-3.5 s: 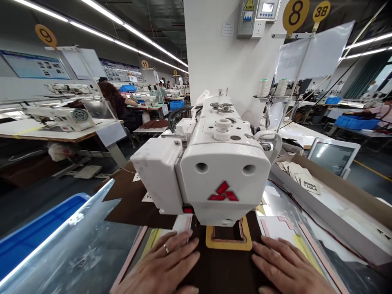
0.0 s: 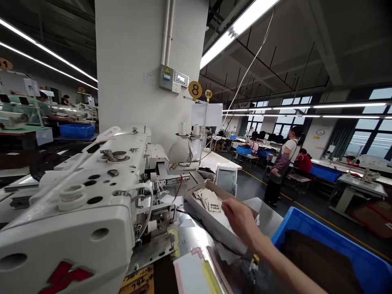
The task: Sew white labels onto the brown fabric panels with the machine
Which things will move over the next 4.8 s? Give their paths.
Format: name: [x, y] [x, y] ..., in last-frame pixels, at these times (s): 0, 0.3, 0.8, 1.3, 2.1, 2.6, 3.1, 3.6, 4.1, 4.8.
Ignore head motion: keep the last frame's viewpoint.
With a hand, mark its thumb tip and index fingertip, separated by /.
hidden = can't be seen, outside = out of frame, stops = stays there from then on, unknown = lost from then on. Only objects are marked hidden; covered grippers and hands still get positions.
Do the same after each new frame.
brown fabric panel: [163, 278] [163, 278] [163, 278] [163, 278] outside outside outside outside outside outside
white BIMBA Y LOLA label: [214, 206] [213, 206] [190, 245] outside outside outside outside outside outside outside
right hand: [216, 212]/[218, 216] [211, 196]/[216, 202] outside outside outside outside outside outside outside outside

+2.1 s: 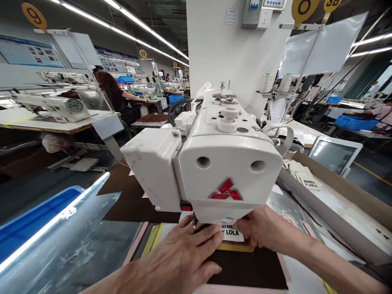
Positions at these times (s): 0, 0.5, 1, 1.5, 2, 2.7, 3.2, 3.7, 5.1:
brown fabric panel: [234, 260] [231, 260] [228, 261] [227, 260] [223, 263] stops
white BIMBA Y LOLA label: [231, 232] [229, 231] [220, 231] [222, 232] [220, 233] [220, 233] [221, 232] stops
left hand: [217, 266]/[225, 240] [218, 267]/[227, 244] [218, 270]/[228, 246] [208, 267]/[224, 236] [206, 278]/[219, 239] [212, 289]/[223, 242] [211, 292]/[222, 240] [211, 293]/[227, 240] [207, 284]/[223, 240]
right hand: [236, 224]/[241, 229] [243, 234]/[239, 241] [235, 239]/[225, 239] [232, 244]/[222, 241] [233, 246]/[220, 241] [230, 251]/[218, 239] [230, 252]/[219, 239] [230, 253]/[220, 242] [236, 261]/[224, 244]

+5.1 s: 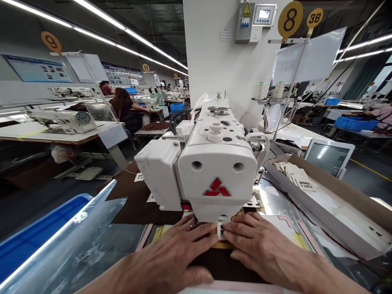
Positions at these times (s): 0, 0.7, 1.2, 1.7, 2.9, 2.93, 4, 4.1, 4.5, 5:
brown fabric panel: [220, 258] [217, 257] [219, 257] [213, 256] [218, 258] [218, 258] [212, 256] [211, 255] [212, 257] [213, 239]
left hand: [207, 280]/[221, 239] [204, 279]/[215, 237] [217, 288]/[220, 242] [194, 271]/[206, 237] [211, 287]/[220, 243] [209, 287]/[219, 243] [193, 278]/[203, 243] [192, 278]/[203, 243] [195, 279]/[205, 245] [196, 253]/[206, 227]
right hand: [233, 258]/[223, 243] [226, 268]/[218, 235] [226, 268]/[217, 235] [226, 264]/[219, 237] [227, 263]/[217, 236] [227, 263]/[217, 236] [225, 259]/[217, 236] [225, 258]/[217, 235] [226, 259]/[218, 239] [227, 240]/[221, 232]

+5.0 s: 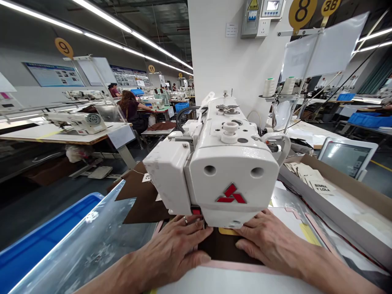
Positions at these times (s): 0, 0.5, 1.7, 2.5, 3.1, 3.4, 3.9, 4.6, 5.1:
brown fabric panel: [223, 243] [222, 245] [219, 262] [224, 263] [223, 262] [223, 261] [223, 261] [232, 260] [232, 261]
left hand: [206, 257]/[215, 230] [205, 257]/[213, 232] [210, 272]/[219, 243] [221, 290]/[232, 244] [212, 282]/[226, 244] [214, 284]/[230, 239] [215, 284]/[229, 237] [211, 282]/[228, 240] [211, 280]/[228, 241]
right hand: [238, 245]/[231, 236] [237, 247]/[230, 234] [230, 277]/[225, 247] [233, 280]/[226, 245] [232, 275]/[224, 247] [233, 271]/[225, 246] [231, 274]/[225, 247] [268, 268]/[260, 243] [264, 269]/[257, 243]

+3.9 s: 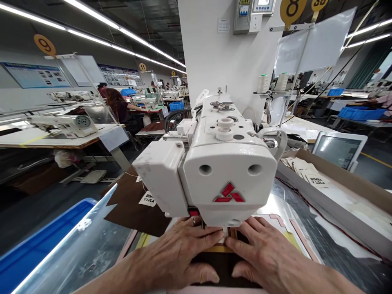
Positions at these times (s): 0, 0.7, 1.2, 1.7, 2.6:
brown fabric panel: [223, 260] [232, 257] [232, 259] [234, 259] [231, 241]
white BIMBA Y LOLA label: [222, 234] [218, 233] [217, 234] [218, 234] [222, 223]
left hand: [216, 283]/[229, 235] [212, 281]/[228, 238] [212, 279]/[228, 239] [207, 271]/[228, 239] [208, 252]/[220, 224]
right hand: [232, 271]/[225, 245] [268, 262]/[259, 239] [264, 264]/[257, 239] [267, 264]/[258, 242] [270, 264]/[260, 243]

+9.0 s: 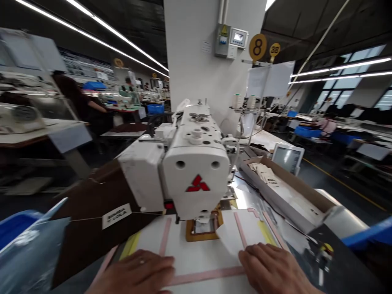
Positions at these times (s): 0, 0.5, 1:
right hand: [252, 258]/[242, 258] [220, 260]/[211, 260] [215, 269]/[206, 250]

